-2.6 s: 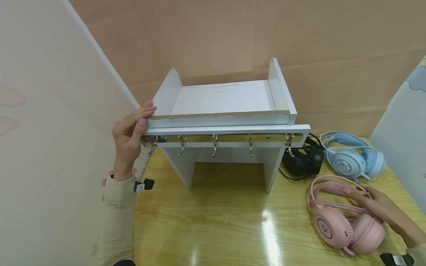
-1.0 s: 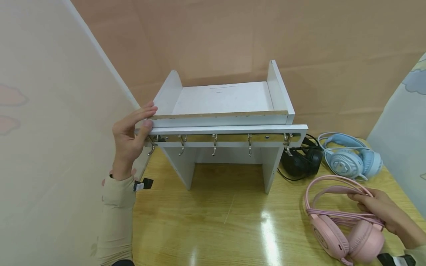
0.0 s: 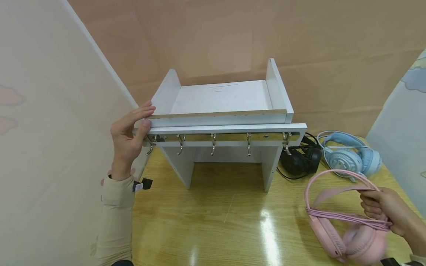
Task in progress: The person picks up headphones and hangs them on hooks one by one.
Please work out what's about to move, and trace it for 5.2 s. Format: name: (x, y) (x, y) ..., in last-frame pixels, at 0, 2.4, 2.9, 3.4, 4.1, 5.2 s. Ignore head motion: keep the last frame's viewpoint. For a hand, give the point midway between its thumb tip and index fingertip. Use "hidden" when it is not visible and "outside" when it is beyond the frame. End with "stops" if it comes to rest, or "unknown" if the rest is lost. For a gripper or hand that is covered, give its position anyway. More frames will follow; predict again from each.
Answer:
pink headphones: (347, 219) hidden hidden (328, 200) (315, 198) hidden

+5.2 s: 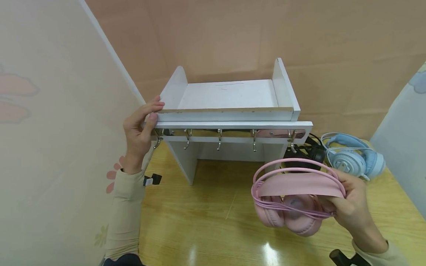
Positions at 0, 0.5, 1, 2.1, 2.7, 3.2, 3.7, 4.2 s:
pink headphones: hidden (287, 195) (278, 194) (259, 193) (250, 186) (238, 182) (231, 182) (223, 183)

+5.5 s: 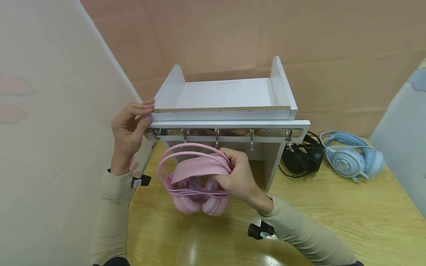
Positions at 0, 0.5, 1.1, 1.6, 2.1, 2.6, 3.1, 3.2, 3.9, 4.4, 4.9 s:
pink headphones: (196, 180) (192, 178) (190, 180) (184, 179) (180, 179) (176, 177) (173, 175) (172, 174) (171, 174) (169, 173) (167, 170)
right hand: (217, 173) (210, 171) (207, 174) (202, 172) (197, 173) (189, 173) (187, 172) (186, 171) (181, 171) (178, 168) (177, 166)

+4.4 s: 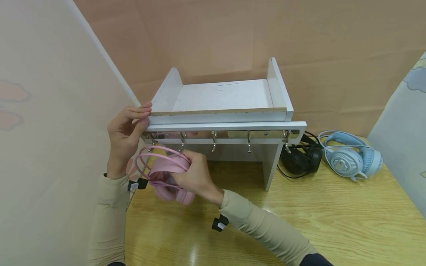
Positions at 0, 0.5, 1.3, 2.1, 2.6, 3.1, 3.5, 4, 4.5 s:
right hand: (176, 171) (175, 169) (175, 167) (188, 171) (219, 186) (258, 196) (291, 183) (322, 151) unknown

